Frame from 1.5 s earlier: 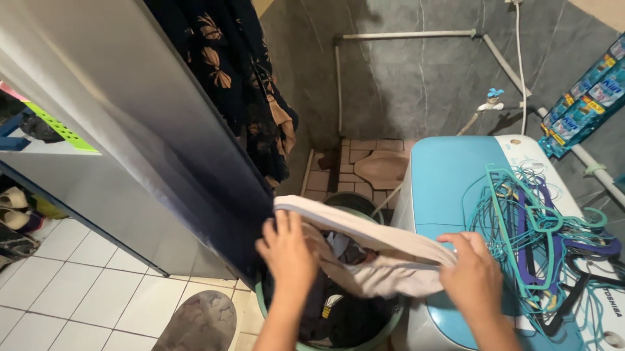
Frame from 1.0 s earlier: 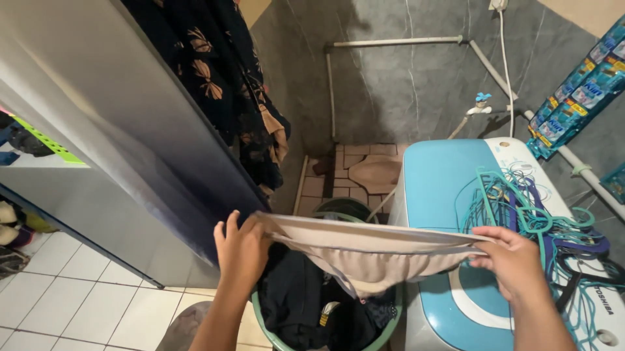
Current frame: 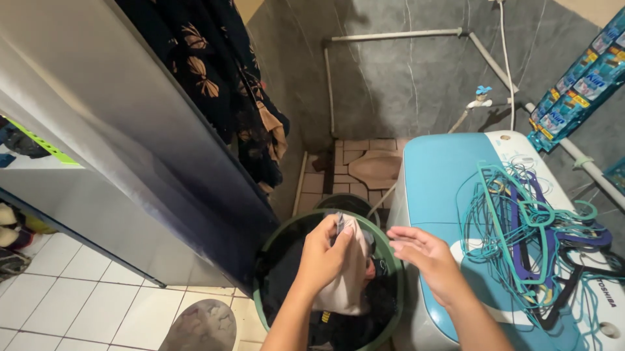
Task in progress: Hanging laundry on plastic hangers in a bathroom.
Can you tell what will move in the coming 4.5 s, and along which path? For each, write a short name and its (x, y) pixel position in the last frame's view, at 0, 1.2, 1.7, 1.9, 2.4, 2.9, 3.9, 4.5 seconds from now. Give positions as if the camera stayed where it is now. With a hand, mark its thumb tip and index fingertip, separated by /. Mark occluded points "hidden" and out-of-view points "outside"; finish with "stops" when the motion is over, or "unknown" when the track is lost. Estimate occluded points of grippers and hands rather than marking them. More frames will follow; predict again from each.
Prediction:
beige underwear with gray trim: (347, 273) (372, 282) (372, 273) (377, 266) (369, 242) (371, 252) (366, 235) (376, 245)
left hand: (350, 229)/(352, 226) (380, 265)/(375, 258) (373, 243)/(378, 243) (377, 232)/(376, 207) (373, 217)/(373, 200) (388, 226)/(386, 205) (366, 226)/(363, 200) (375, 240)/(366, 205)
right hand: (399, 245)/(393, 232) (394, 239)/(392, 239) (418, 229)/(414, 225) (407, 235)/(396, 235) (383, 237)/(382, 231) (395, 222)/(389, 222) (404, 237)/(395, 236) (406, 235)/(394, 230)

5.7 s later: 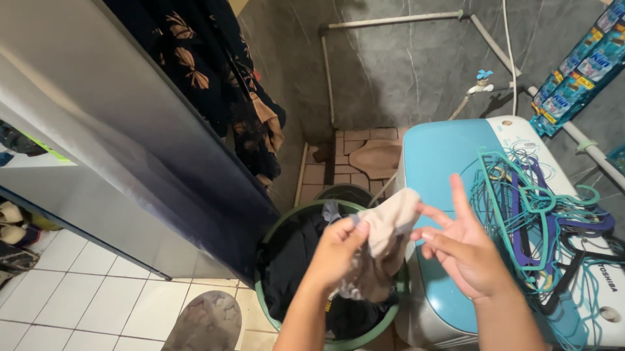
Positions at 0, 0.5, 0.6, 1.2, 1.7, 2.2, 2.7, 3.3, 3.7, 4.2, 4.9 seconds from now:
beige underwear with gray trim: (383, 244) (352, 250) (363, 267) (409, 276) (392, 264) (400, 267) (393, 264) (400, 267) (400, 266) stops
mint green plastic hanger: (522, 203) (522, 203) (522, 203) (500, 195) (497, 186) (495, 176) (526, 178) (547, 191) (535, 186) (559, 201) (601, 221)
left hand: (367, 224)/(373, 235) (358, 222)/(366, 229) (369, 228)/(376, 241) (406, 248)/(405, 252) (399, 241)/(401, 244) (398, 236)/(401, 239) (396, 235)/(399, 239) (400, 237)/(403, 240) (440, 240)/(429, 232) (471, 242)/(446, 236) (470, 251)/(454, 244)
right hand: (429, 237)/(447, 181) (416, 245)/(408, 222) (432, 242)/(428, 225) (498, 232)/(515, 231) (509, 223)/(515, 228) (515, 222)/(518, 221) (525, 228)/(527, 228) (508, 234)/(518, 232) (505, 233)/(513, 233) (507, 243)/(512, 243) (517, 233)/(525, 234)

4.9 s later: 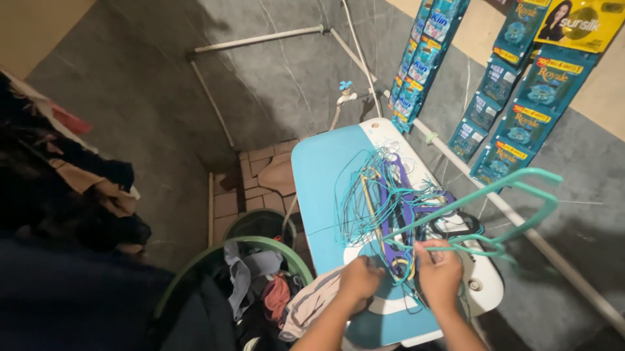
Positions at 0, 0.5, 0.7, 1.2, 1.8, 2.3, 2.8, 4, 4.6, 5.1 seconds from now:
beige underwear with gray trim: (312, 304) (290, 281) (258, 288) (216, 298) (252, 302) (234, 326) (221, 244) (284, 335) (302, 305) (314, 280)
mint green plastic hanger: (474, 229) (377, 246) (333, 235) (264, 239) (254, 229) (235, 235) (185, 308) (266, 255) (299, 240) (306, 234)
coral pink underwear: (276, 294) (276, 294) (276, 294) (276, 294) (276, 294) (276, 294) (276, 294) (276, 294) (276, 294) (288, 282)
left hand: (382, 270)/(368, 265) (284, 270)/(283, 248) (251, 274)/(249, 252) (189, 335)/(201, 249) (250, 296)/(263, 299) (224, 300)/(221, 267) (230, 236)/(212, 208) (191, 329)/(188, 321) (241, 320)/(239, 312) (290, 304)/(287, 288)
right hand: (416, 246)/(423, 245) (373, 254)/(373, 240) (345, 253)/(348, 234) (283, 258)/(281, 244) (259, 266)/(259, 229) (253, 239)/(254, 235) (207, 304)/(207, 306) (277, 260)/(276, 257) (303, 249)/(305, 242) (314, 247)/(311, 241)

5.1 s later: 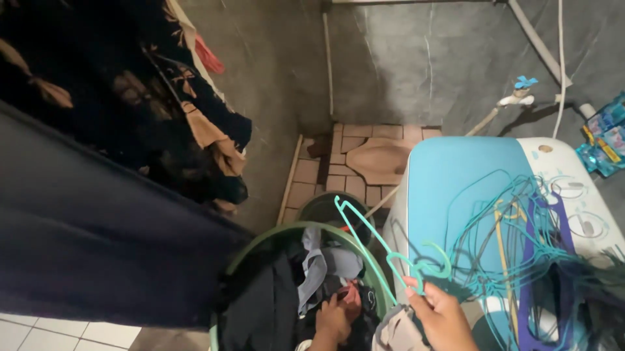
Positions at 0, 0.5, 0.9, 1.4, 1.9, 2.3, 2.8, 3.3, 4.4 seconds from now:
beige underwear with gray trim: (398, 333) (402, 329) (410, 325) (388, 339) outside outside outside outside outside
mint green plastic hanger: (400, 271) (400, 263) (397, 253) (376, 249) (382, 251) (374, 251) (388, 248) (415, 245) (400, 264)
coral pink underwear: (351, 300) (348, 297) (356, 307) (351, 300) outside (354, 300) (363, 318) (332, 296) (366, 296)
left hand: (344, 323)/(345, 303) (351, 306)/(352, 305) (351, 287)/(357, 287) (336, 266)/(337, 258) (283, 332)/(277, 325) (319, 298)/(315, 294) (377, 337)/(354, 276) (306, 269)/(329, 260) (348, 312)/(327, 293)
right hand: (409, 294)/(403, 281) (412, 287)/(405, 273) (397, 283)/(398, 254) (372, 291)/(380, 244) (382, 300)/(384, 250) (376, 302)/(374, 260) (392, 296)/(395, 244) (413, 283)/(417, 244) (407, 309)/(407, 267)

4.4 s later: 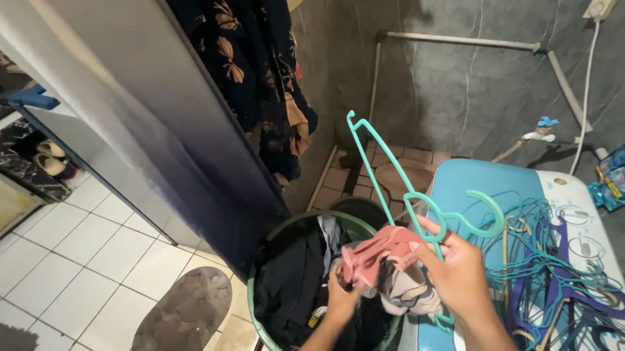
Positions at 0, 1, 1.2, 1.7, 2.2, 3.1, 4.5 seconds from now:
beige underwear with gray trim: (408, 291) (369, 293) (347, 299) (388, 295) (434, 290) (408, 307) (416, 316)
mint green plastic hanger: (412, 216) (383, 239) (378, 243) (405, 223) (449, 210) (398, 232) (405, 234)
coral pink underwear: (379, 253) (362, 213) (355, 221) (342, 263) (299, 293) (365, 267) (375, 266)
blue and white patterned underwear: hidden (370, 267) (377, 297) (378, 276) (397, 266) (345, 307) (359, 308)
left hand: (358, 277)/(341, 262) (357, 212)/(373, 209) (355, 216)/(357, 222) (341, 258)/(331, 256) (277, 269)/(272, 272) (355, 229)/(362, 224) (368, 229)/(379, 233)
right hand: (413, 246)/(417, 220) (361, 278)/(380, 236) (372, 275)/(376, 241) (393, 262)/(405, 227) (431, 245)/(449, 216) (389, 266)/(401, 228) (398, 266)/(408, 231)

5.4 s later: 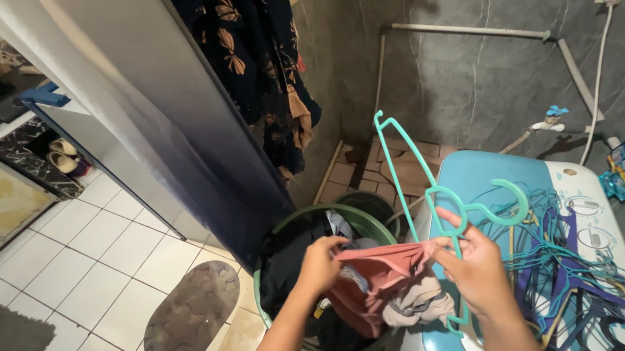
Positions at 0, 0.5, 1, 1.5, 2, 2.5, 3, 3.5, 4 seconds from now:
beige underwear with gray trim: (418, 302) (428, 283) (410, 295) (419, 308) (437, 282) (397, 304) (411, 288) (424, 300) (396, 312)
mint green plastic hanger: (435, 214) (462, 208) (420, 220) (431, 220) (444, 212) (399, 223) (423, 214) (419, 220) (393, 232)
coral pink underwear: (376, 281) (362, 255) (361, 248) (378, 263) (366, 263) (354, 228) (379, 254) (372, 260) (364, 239)
left hand: (341, 260)/(349, 242) (294, 243)/(310, 244) (326, 210)/(346, 206) (366, 282)/(369, 251) (348, 241)/(363, 235) (370, 249)/(345, 200) (378, 277)/(372, 223) (370, 255)/(380, 239) (376, 261)/(355, 212)
right hand: (430, 248)/(435, 212) (452, 238)/(462, 207) (411, 256)/(424, 217) (423, 258)/(433, 219) (433, 241)/(445, 212) (393, 259)/(400, 222) (411, 248)/(423, 211) (415, 249)/(424, 218) (386, 269)/(390, 230)

